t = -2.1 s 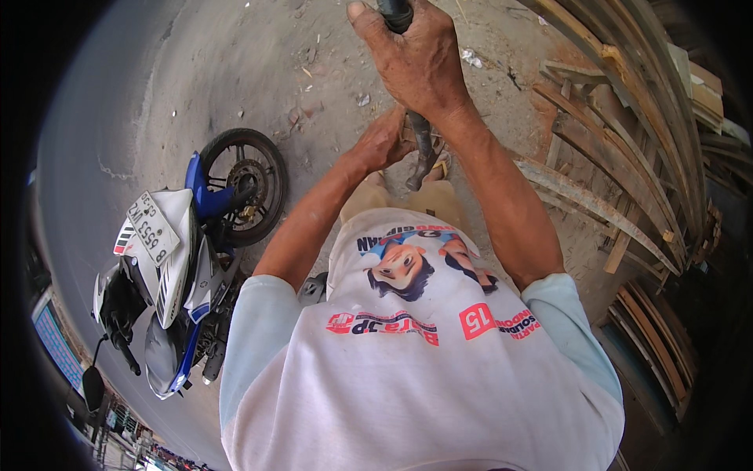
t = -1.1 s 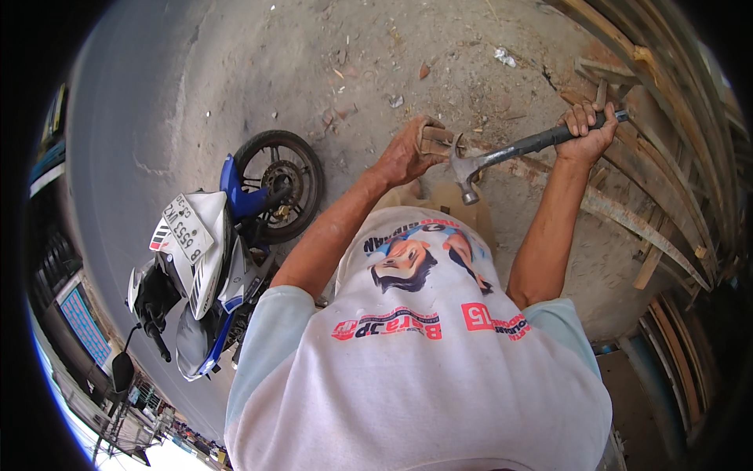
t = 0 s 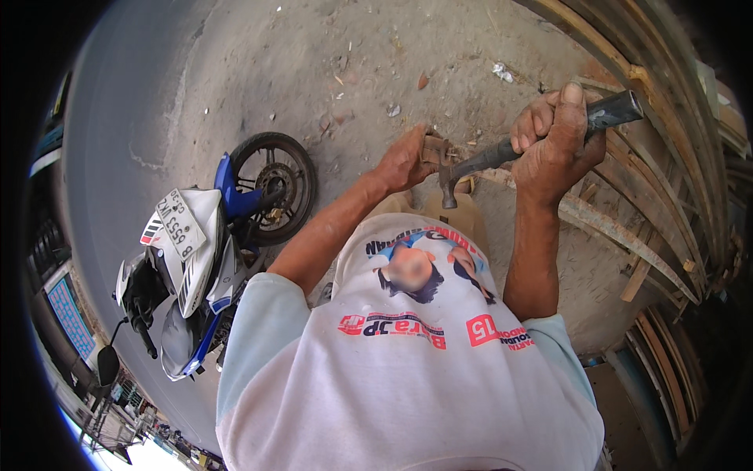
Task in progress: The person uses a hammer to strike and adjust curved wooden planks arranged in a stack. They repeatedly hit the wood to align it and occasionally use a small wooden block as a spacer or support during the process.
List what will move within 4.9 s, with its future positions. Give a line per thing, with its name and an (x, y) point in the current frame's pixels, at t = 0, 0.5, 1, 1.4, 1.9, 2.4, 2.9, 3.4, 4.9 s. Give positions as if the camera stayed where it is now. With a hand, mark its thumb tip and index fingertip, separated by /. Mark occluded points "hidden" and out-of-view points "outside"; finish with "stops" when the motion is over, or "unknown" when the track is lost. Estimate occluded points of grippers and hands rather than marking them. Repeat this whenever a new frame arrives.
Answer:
claw hammer with black handle: (504, 152) (357, 68) (670, 362) (600, 293) (566, 261) (496, 225) (488, 245) (491, 231) (654, 298)
long narrow plank with peeling white paint: (582, 212) (644, 246) (695, 311) (692, 313) (692, 313) (576, 234) (575, 247) (573, 253) (683, 262)
left hand: (437, 165)/(434, 138) (447, 183)/(442, 139) (568, 287)/(594, 242) (585, 271)/(603, 267) (448, 211)/(433, 145) (440, 199)/(430, 160) (445, 210)/(438, 174) (441, 205)/(432, 166) (637, 233)/(643, 210)
right hand: (561, 87)/(549, 102) (296, 86)/(348, 61) (714, 352)/(669, 338) (617, 322)/(601, 302) (558, 297)/(560, 287) (498, 259)/(508, 251) (495, 275)/(504, 266) (495, 263)/(507, 258) (646, 308)/(637, 308)

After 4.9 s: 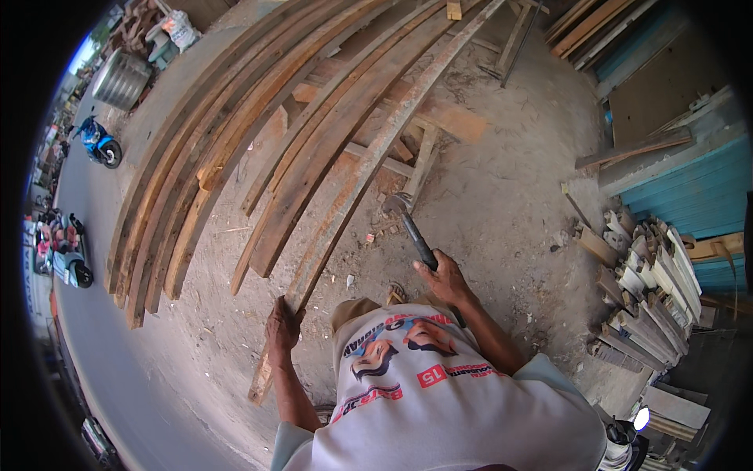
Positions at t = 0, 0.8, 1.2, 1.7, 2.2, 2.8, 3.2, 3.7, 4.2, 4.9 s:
claw hammer with black handle: (414, 232) (506, 159) (538, 104) (561, 63) (506, 30) (487, 22) (508, 10) (505, 31) (505, 23) outside
long narrow plank with peeling white paint: (374, 159) (419, 80) (447, 51) (447, 51) (447, 51) (447, 51) (498, 6) (492, 20) (489, 30) (494, 22)
left hand: (305, 312)/(287, 299) (413, 126)/(402, 112) (523, 92)/(506, 81) (551, 40)/(549, 50) (494, 26)/(496, 31) (478, 18)/(481, 21) (509, 3)/(509, 7) (512, 33)/(513, 36) (506, 25)/(506, 29) outside
right hand: (415, 265)/(429, 263) (502, 168)/(505, 181) (534, 110)/(541, 119) (569, 83)/(569, 80) (545, 37)/(542, 32) (526, 19)/(526, 22) outside (499, 5)/(498, 7) stops

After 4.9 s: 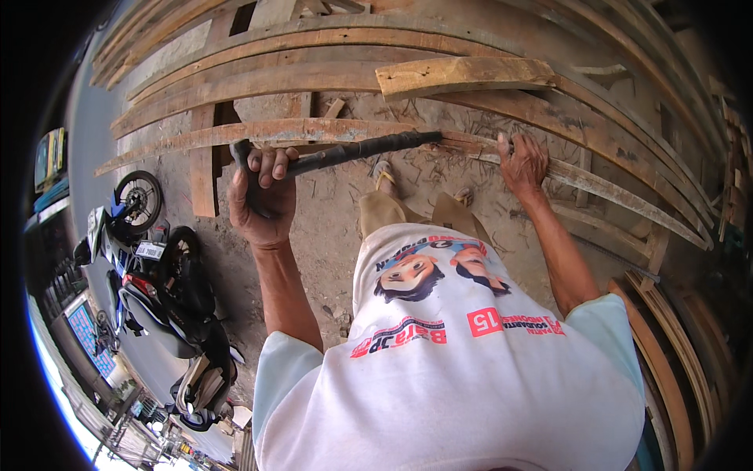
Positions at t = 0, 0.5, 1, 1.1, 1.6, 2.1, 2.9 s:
claw hammer with black handle: (335, 155) (411, 121) (610, 104) (632, 108) (691, 213) (521, 204) (608, 369)
long narrow plank with peeling white paint: (406, 132) (461, 132) (490, 134) (502, 141) (425, 161) (431, 196) (415, 175)
left hand: (239, 178)/(255, 167) (324, 134)/(336, 132) (621, 90)/(604, 102) (653, 123)/(627, 124) (711, 269)/(663, 229) (414, 210)/(396, 167) (384, 181)/(378, 157)
right hand: (500, 140)/(513, 143) (488, 157)/(520, 143) (507, 154)/(539, 141) (508, 156)/(538, 141) (497, 185)/(522, 150) (520, 252)/(526, 245) (541, 372)/(541, 321)

